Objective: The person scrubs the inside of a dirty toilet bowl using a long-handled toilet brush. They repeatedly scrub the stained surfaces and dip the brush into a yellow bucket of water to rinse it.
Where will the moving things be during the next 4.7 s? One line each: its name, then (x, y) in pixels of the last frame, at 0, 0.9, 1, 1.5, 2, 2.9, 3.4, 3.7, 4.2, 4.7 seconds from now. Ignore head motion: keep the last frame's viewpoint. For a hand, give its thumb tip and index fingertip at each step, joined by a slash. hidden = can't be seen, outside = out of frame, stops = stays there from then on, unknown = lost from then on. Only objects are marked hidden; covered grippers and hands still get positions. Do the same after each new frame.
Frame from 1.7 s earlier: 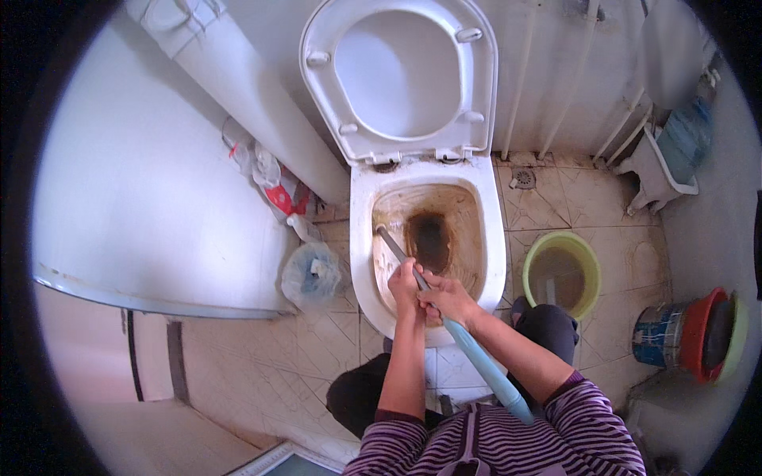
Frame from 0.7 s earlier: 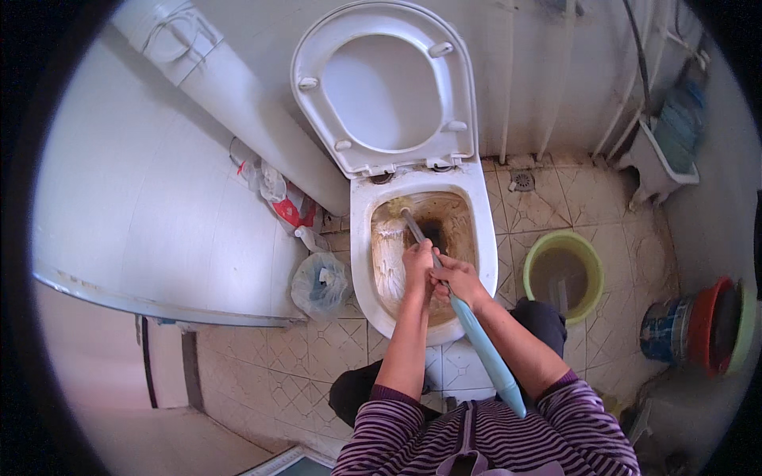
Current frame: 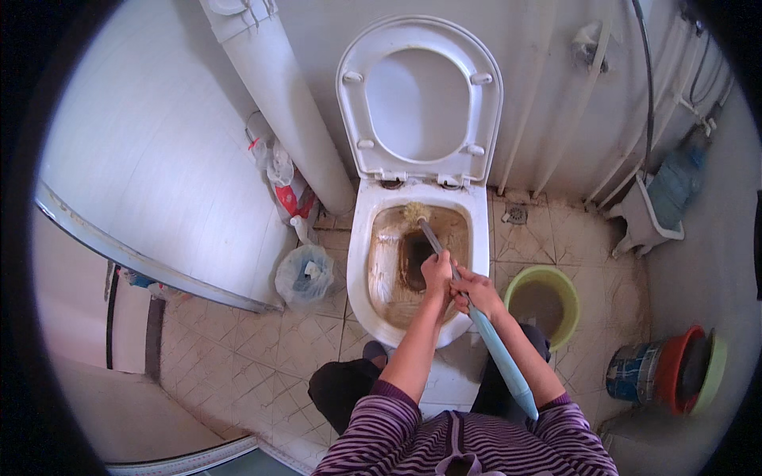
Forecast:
toilet brush with light blue handle: (464, 293) (465, 292) (481, 291) (506, 296) (510, 314) (519, 325) (515, 327) (522, 327) (531, 300) (526, 281)
left hand: (446, 250)/(452, 259) (437, 246)/(445, 256) (453, 244)/(460, 255) (484, 248)/(490, 256) (489, 266)/(492, 274) (504, 281)/(498, 290) (483, 287)/(479, 282) (500, 290)/(500, 283) (510, 269)/(510, 263) (504, 258)/(502, 256)
right hand: (453, 283)/(449, 265) (451, 279)/(443, 267) (469, 281)/(461, 261) (499, 287)/(493, 266) (502, 303)/(491, 285) (517, 318)/(506, 313) (517, 314)/(513, 313) (523, 312)/(510, 305) (521, 306)/(516, 298) (519, 281)/(513, 275)

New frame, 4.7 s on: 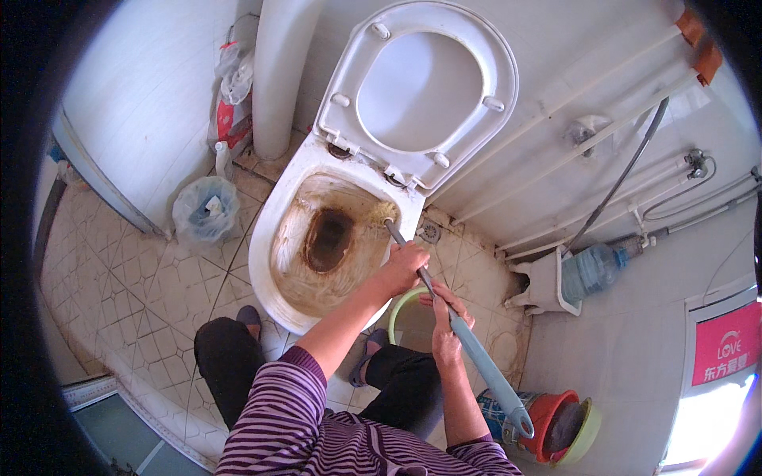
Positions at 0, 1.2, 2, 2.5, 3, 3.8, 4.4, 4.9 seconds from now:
toilet brush with light blue handle: (441, 302) (449, 303) (459, 326) (455, 347) (444, 373) (425, 395) (396, 364) (290, 250)
left hand: (421, 271)/(421, 268) (434, 273)/(431, 273) (447, 289)/(432, 289) (435, 312)/(425, 312) (422, 340)/(409, 345) (398, 356)/(383, 361) (365, 338)/(360, 340) (315, 259)/(314, 260)
right hand: (440, 301)/(434, 292) (452, 305)/(447, 298) (465, 323)/(457, 317) (461, 343)/(452, 335) (449, 374)/(441, 368) (435, 397)/(421, 390) (396, 375)/(387, 368) (310, 288)/(311, 258)

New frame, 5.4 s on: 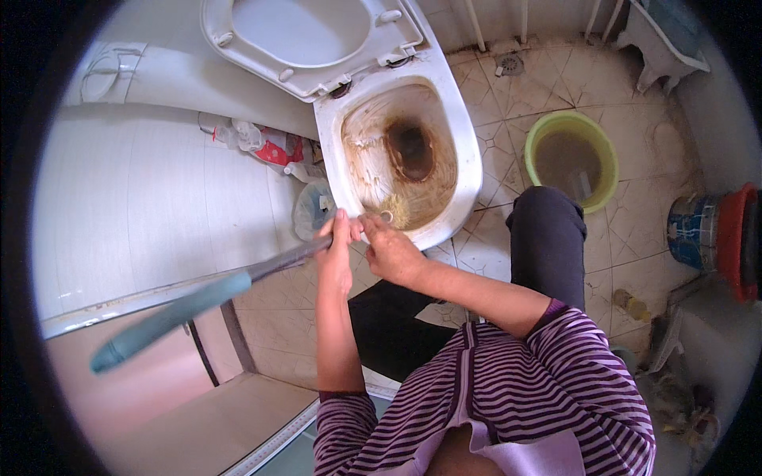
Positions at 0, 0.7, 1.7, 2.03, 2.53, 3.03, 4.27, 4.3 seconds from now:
toilet brush with light blue handle: (293, 256) (317, 179) (267, 232) (270, 225) (275, 236) (285, 242) (276, 205) (277, 199)
left hand: (339, 211)/(352, 231) (345, 166)/(349, 169) (298, 196)/(315, 215) (293, 185)/(312, 202) (305, 187)/(320, 201) (307, 186)/(323, 200) (299, 158)/(314, 170) (302, 154)/(316, 167)
right hand: (374, 251)/(365, 220) (330, 194)/(316, 155) (240, 247)/(255, 242) (248, 236)/(257, 230) (261, 243)/(267, 239) (271, 249)/(268, 246) (270, 228)/(262, 222) (271, 223)/(263, 218)

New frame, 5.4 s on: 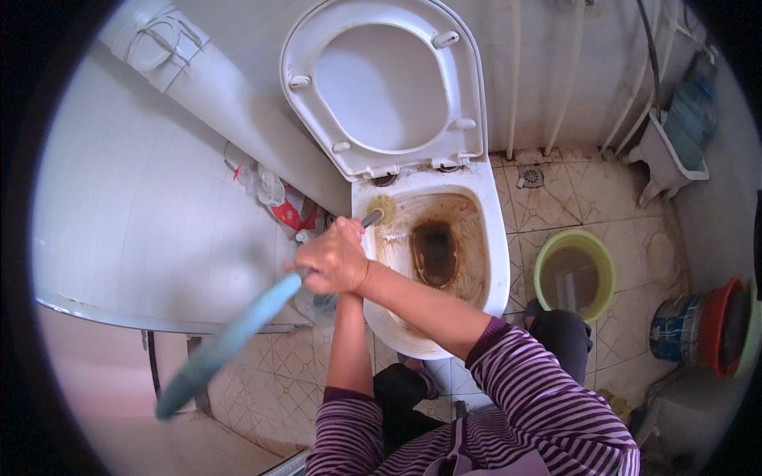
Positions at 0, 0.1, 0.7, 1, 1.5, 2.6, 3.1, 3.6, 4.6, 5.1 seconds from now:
toilet brush with light blue handle: (317, 262) (338, 237) (425, 170) (458, 149) (537, 171) (435, 319) (444, 293) (453, 285) (511, 237) (511, 247)
left hand: (353, 225)/(359, 234) (370, 208)/(373, 215) (435, 177)/(428, 168) (461, 159)/(459, 156) (524, 176)/(521, 180) (423, 288)/(419, 288) (431, 264)/(425, 266) (438, 256)/(429, 260) (488, 226)/(486, 218) (495, 231)/(492, 226)
right hand: (303, 276)/(296, 270) (315, 245)/(315, 240) (400, 164)/(420, 178) (432, 128)/(452, 152) (522, 145)/(533, 179) (430, 321)/(425, 308) (439, 297)/(436, 287) (449, 285)/(447, 272) (520, 250)/(503, 229) (511, 259)/(504, 242)

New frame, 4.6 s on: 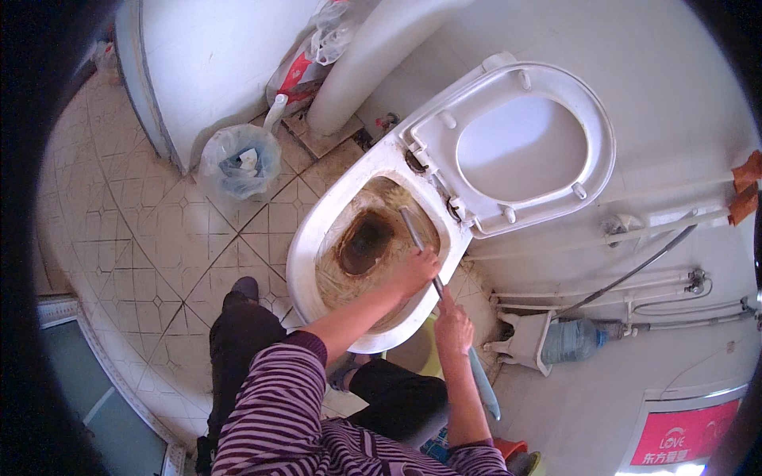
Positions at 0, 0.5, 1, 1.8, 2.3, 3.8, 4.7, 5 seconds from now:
toilet brush with light blue handle: (442, 295) (434, 301) (435, 314) (464, 315) (437, 321) (412, 317) (409, 328) (403, 297)
left hand: (431, 271)/(435, 266) (428, 278)/(428, 273) (430, 297)/(431, 295) (437, 284)/(446, 279) (399, 285)/(413, 261) (415, 309)/(420, 304) (428, 309)/(423, 306) (426, 288)/(421, 289)
right hand: (442, 310)/(446, 286) (434, 310)/(438, 295) (438, 329)/(447, 311) (459, 323)/(464, 305) (428, 318)/(436, 301) (419, 304)/(415, 292) (391, 322)/(396, 327) (390, 298)/(393, 298)

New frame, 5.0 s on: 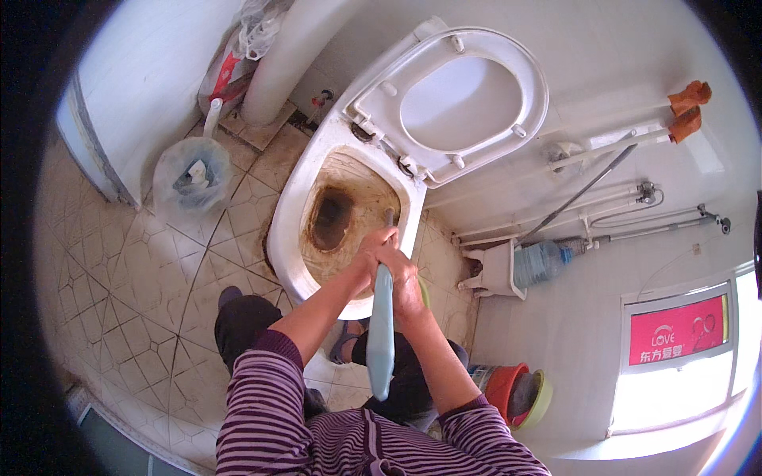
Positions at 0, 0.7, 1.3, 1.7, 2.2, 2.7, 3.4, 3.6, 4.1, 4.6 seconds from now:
toilet brush with light blue handle: (386, 258) (400, 277) (413, 281) (423, 284) (408, 286) (404, 282) (385, 281) (390, 271) (407, 265) (406, 281)
left hand: (402, 246)/(397, 247) (404, 263)/(400, 262) (411, 257)/(407, 258) (420, 259)/(415, 257) (405, 254)/(401, 252) (407, 253)/(402, 259) (397, 260)/(397, 256) (402, 253)/(398, 253) (409, 273)/(418, 267) (394, 265)/(396, 255)
right hand: (378, 262)/(381, 261) (389, 281)/(391, 279) (406, 270)/(405, 261) (414, 271)/(413, 263) (401, 270)/(399, 263) (399, 268)/(399, 261) (385, 274)/(388, 268) (391, 264)/(394, 250) (404, 263)/(400, 258) (397, 272)/(397, 265)

